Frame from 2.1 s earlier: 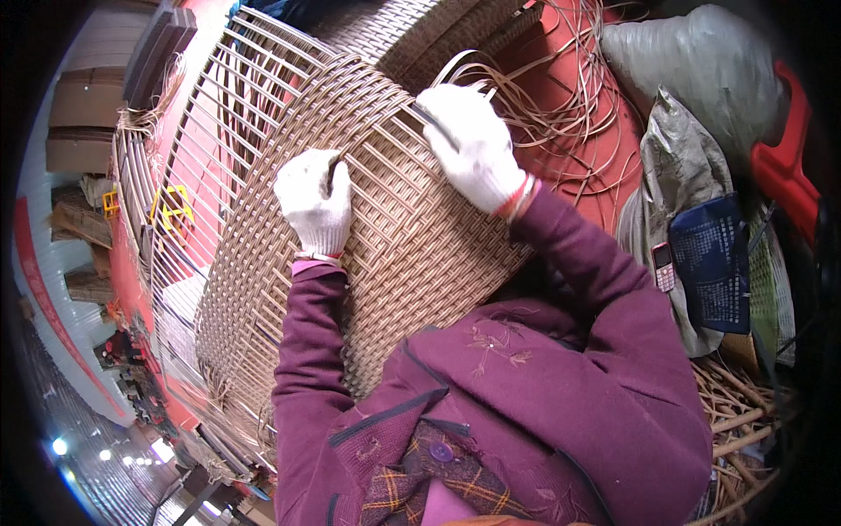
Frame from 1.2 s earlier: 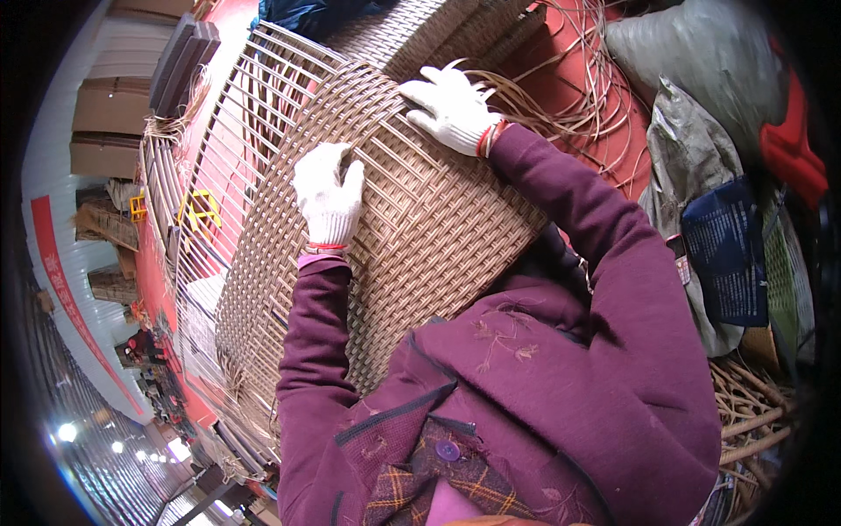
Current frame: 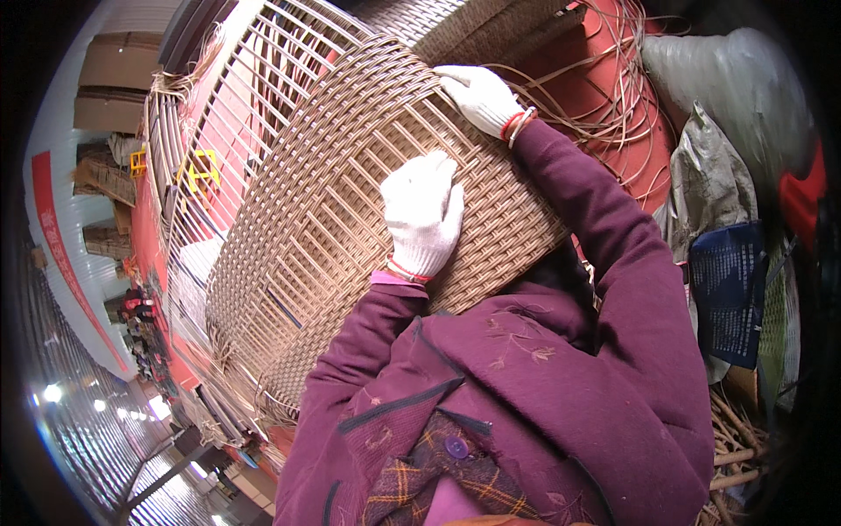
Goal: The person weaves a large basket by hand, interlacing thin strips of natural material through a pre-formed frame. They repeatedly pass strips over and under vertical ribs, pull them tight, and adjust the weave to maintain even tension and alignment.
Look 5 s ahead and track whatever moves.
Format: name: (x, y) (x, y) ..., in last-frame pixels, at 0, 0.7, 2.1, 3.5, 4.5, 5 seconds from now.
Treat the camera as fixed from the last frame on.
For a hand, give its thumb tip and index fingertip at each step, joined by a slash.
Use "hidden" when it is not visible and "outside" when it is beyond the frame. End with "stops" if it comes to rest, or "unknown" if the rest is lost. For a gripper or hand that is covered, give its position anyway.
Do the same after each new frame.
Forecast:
large woven wicker panel on a ribbed frame: (282, 217) (264, 261) (264, 254) (291, 227) (266, 273) (266, 276)
left hand: (455, 189)/(453, 161) (423, 187)/(423, 173) (342, 166)/(333, 157) (337, 156)/(325, 164) (256, 205)/(260, 199) (261, 274)/(257, 267)
right hand: (439, 81)/(435, 72) (444, 84)/(437, 70) (451, 83)/(438, 67) (457, 86)/(444, 69) (334, 159)/(337, 153) (343, 152)/(346, 147)

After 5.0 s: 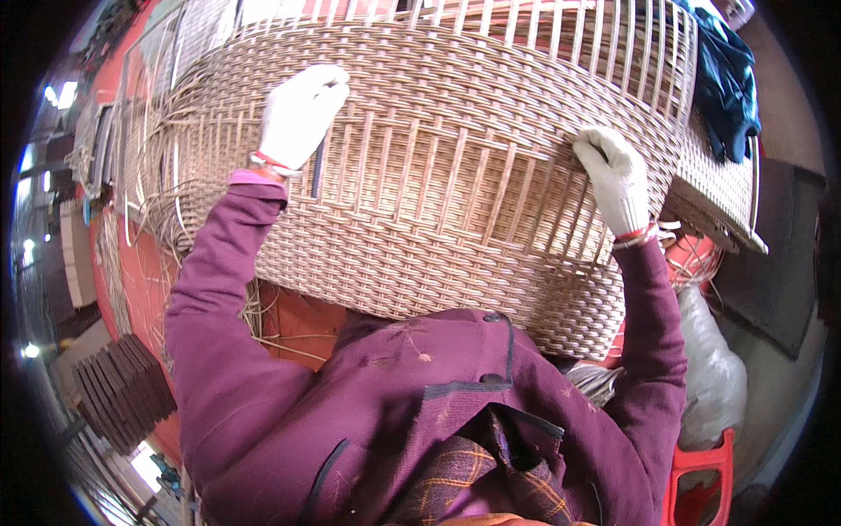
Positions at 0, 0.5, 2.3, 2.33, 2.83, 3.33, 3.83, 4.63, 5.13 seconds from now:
large woven wicker panel on a ribbed frame: (355, 105) (354, 118) (346, 107) (348, 105) (356, 103) (340, 95) (329, 94) (321, 89) (313, 90)
left hand: (341, 91)/(342, 79) (355, 101)/(362, 83) (369, 92)/(375, 82) (370, 92)/(375, 82) (379, 90)/(358, 81) (358, 67)/(364, 64) (253, 63)/(263, 52) (205, 99)/(206, 95) (197, 102)/(197, 101)
right hand: (581, 147)/(580, 142) (584, 148)/(583, 143) (581, 143)/(582, 137) (581, 142)/(582, 137) (578, 142)/(578, 135) (427, 90)/(417, 78) (364, 86)/(373, 89) (374, 84)/(375, 91) (376, 86)/(376, 89)

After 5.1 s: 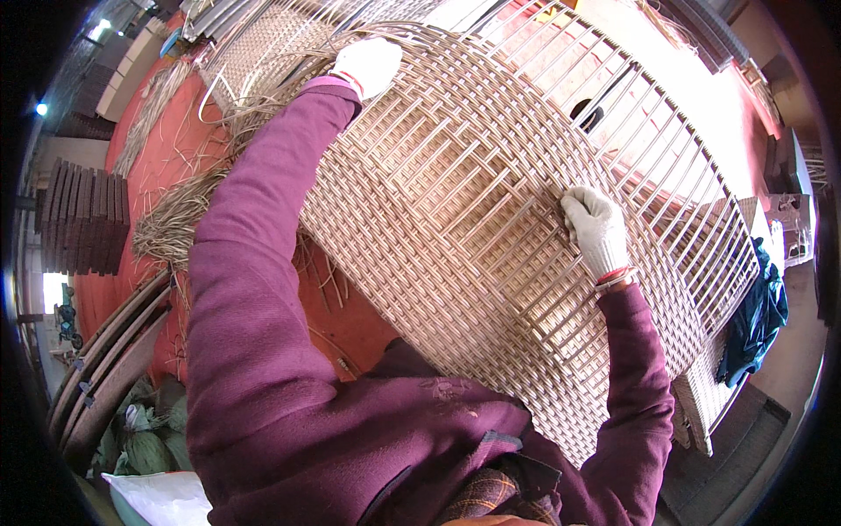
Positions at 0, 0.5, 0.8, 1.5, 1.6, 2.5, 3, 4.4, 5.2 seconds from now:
large woven wicker panel on a ribbed frame: (510, 155) (516, 156) (486, 153) (503, 175) (521, 182) (572, 169) (589, 212) (629, 221) (624, 243)
bunch of long tan weaving strips: hidden hidden hidden hidden hidden hidden hidden (666, 428) (668, 491)
left hand: (391, 59)/(389, 58) (391, 61)/(388, 59) (374, 61)/(370, 62) (605, 317)/(616, 316) (611, 367)/(621, 365) (632, 424)/(615, 413) (636, 439)/(630, 424) (664, 419)/(670, 406) (660, 478)/(680, 468)
right hand: (565, 201)/(560, 201) (562, 201)/(559, 197) (561, 217)/(559, 198) (623, 344)/(635, 337) (619, 365)/(630, 361) (604, 463)/(606, 452) (621, 466)/(622, 459) (641, 435)/(638, 434) (666, 498)/(682, 499)

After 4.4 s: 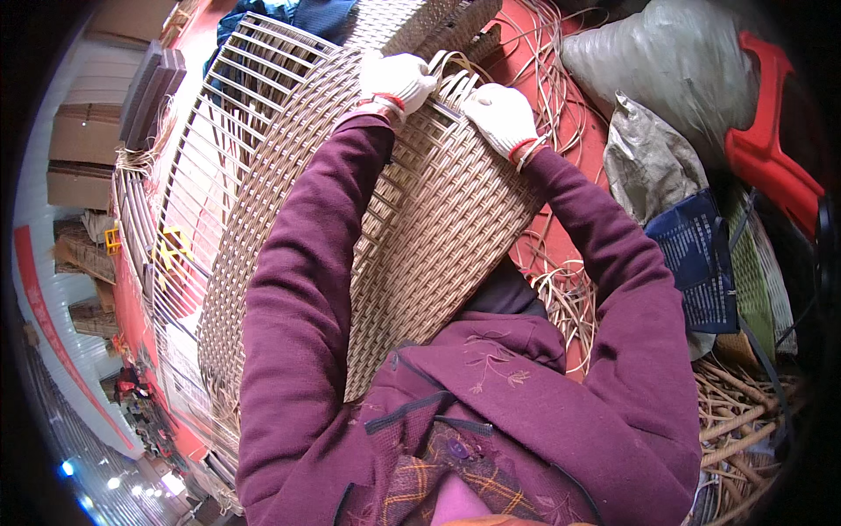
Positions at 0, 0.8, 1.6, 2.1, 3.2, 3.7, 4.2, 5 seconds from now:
large woven wicker panel on a ribbed frame: (250, 237) (258, 330) stops
bunch of long tan weaving strips: (449, 63) (473, 57) (266, 202) (268, 319) (278, 242) (283, 250) (291, 289) (252, 333)
left hand: (433, 78)/(420, 73) (456, 92)/(435, 48) (159, 306)/(158, 298) (193, 375)/(195, 365) (195, 346)/(203, 333) (189, 362)/(198, 342) (207, 350)/(223, 327) (276, 313)/(296, 304)
right hand: (465, 106)/(472, 106) (473, 64)/(460, 15) (424, 171)/(422, 139) (286, 225)/(255, 212) (536, 8)/(557, 18) (553, 1)/outside (358, 16)/(348, 5) (253, 348)/(261, 341)

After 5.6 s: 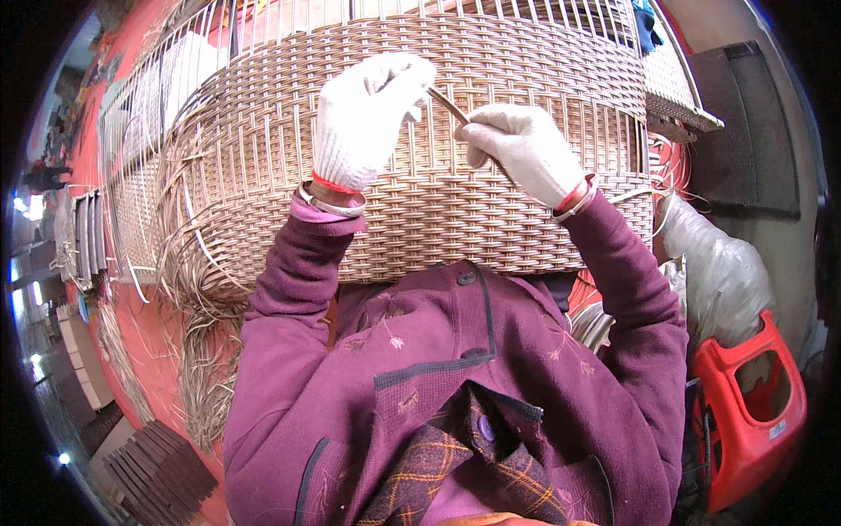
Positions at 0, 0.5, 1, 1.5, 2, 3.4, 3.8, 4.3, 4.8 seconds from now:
bunch of long tan weaving strips: (453, 112) (493, 156) (494, 146) (519, 169) (597, 182) (641, 134) (616, 133) (607, 125) (605, 123)
left hand: (418, 76)/(423, 70) (438, 111)/(456, 121) (483, 147)/(487, 137) (512, 185)/(501, 181) (594, 182)/(586, 189) (643, 137)/(639, 147) (616, 137)/(613, 145) (596, 125)/(590, 130) (603, 127)/(595, 137)
right hand: (468, 133)/(461, 141) (510, 121)/(493, 132) (500, 143)/(500, 172) (529, 174)/(518, 167) (600, 201)/(599, 190) (640, 141)/(633, 129) (621, 137)/(618, 139) (621, 134)/(615, 130) (613, 128)/(605, 113)

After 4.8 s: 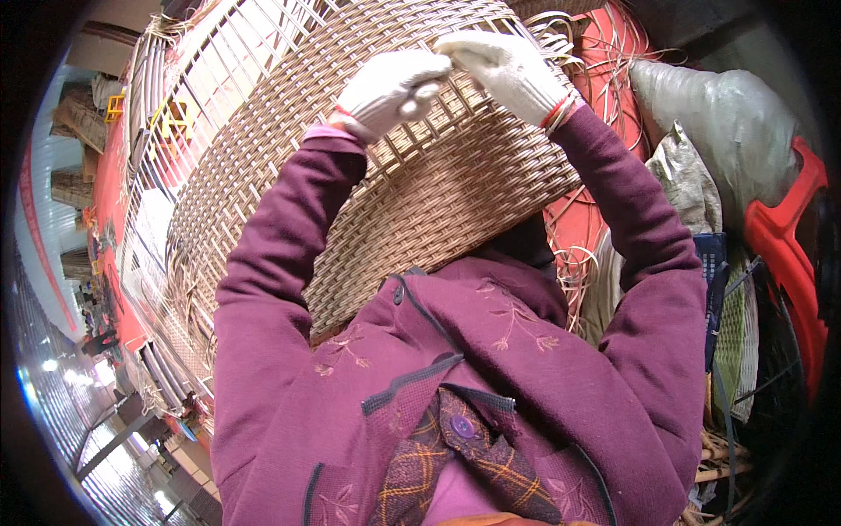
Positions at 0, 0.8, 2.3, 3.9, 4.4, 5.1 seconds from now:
bunch of long tan weaving strips: (444, 58) (433, 82) (414, 84) (335, 146) (304, 176) (292, 197)
left hand: (442, 64)/(444, 80) (433, 92)/(446, 95) (430, 122)/(423, 120) (328, 156)/(336, 137) (290, 179)/(303, 178) (279, 198)/(293, 203)
right hand: (456, 55)/(443, 46) (437, 80)/(435, 83) (422, 85)/(410, 76) (345, 145)/(340, 140) (318, 170)/(311, 164) (297, 194)/(292, 187)

